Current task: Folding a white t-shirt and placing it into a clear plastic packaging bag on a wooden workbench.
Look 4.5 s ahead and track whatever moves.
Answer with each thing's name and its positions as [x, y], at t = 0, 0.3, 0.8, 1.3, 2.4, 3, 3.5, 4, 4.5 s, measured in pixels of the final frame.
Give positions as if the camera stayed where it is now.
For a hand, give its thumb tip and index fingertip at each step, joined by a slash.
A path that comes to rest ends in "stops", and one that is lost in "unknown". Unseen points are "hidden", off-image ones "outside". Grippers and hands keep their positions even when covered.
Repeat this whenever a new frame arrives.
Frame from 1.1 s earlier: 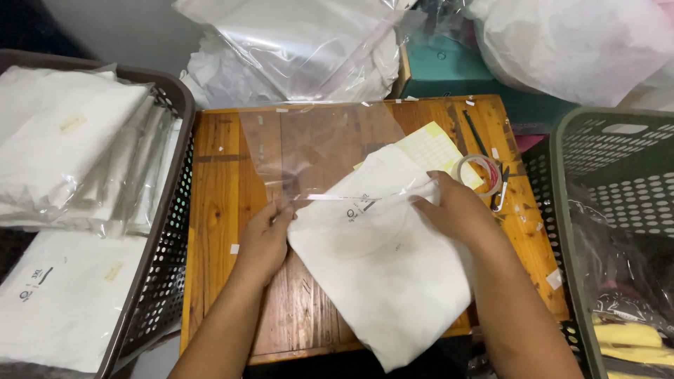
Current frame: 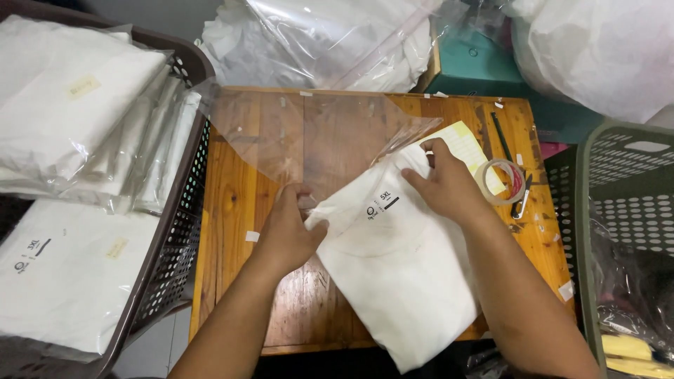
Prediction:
white t-shirt: [398, 258] [397, 264] [406, 270] [414, 273] [421, 267] [452, 247] [427, 266] [403, 266] [386, 268]
clear plastic packaging bag: [313, 142] [309, 139] [323, 146] [349, 140] [304, 151] [313, 150] [305, 152] [293, 154] [292, 153]
left hand: [328, 226]/[308, 191] [326, 226]/[305, 186] [328, 226]/[307, 187] [351, 206]/[326, 174] [292, 214]/[271, 192] [333, 228]/[327, 208] [315, 209]/[316, 207] [303, 218]/[309, 211] [306, 222]/[304, 213]
right hand: [408, 176]/[423, 154] [418, 186]/[418, 184] [398, 209]/[386, 202] [325, 278]/[363, 213] [395, 239]/[395, 220] [468, 224]/[470, 214] [419, 238]/[421, 228] [377, 232]/[371, 210] [370, 243]/[360, 213]

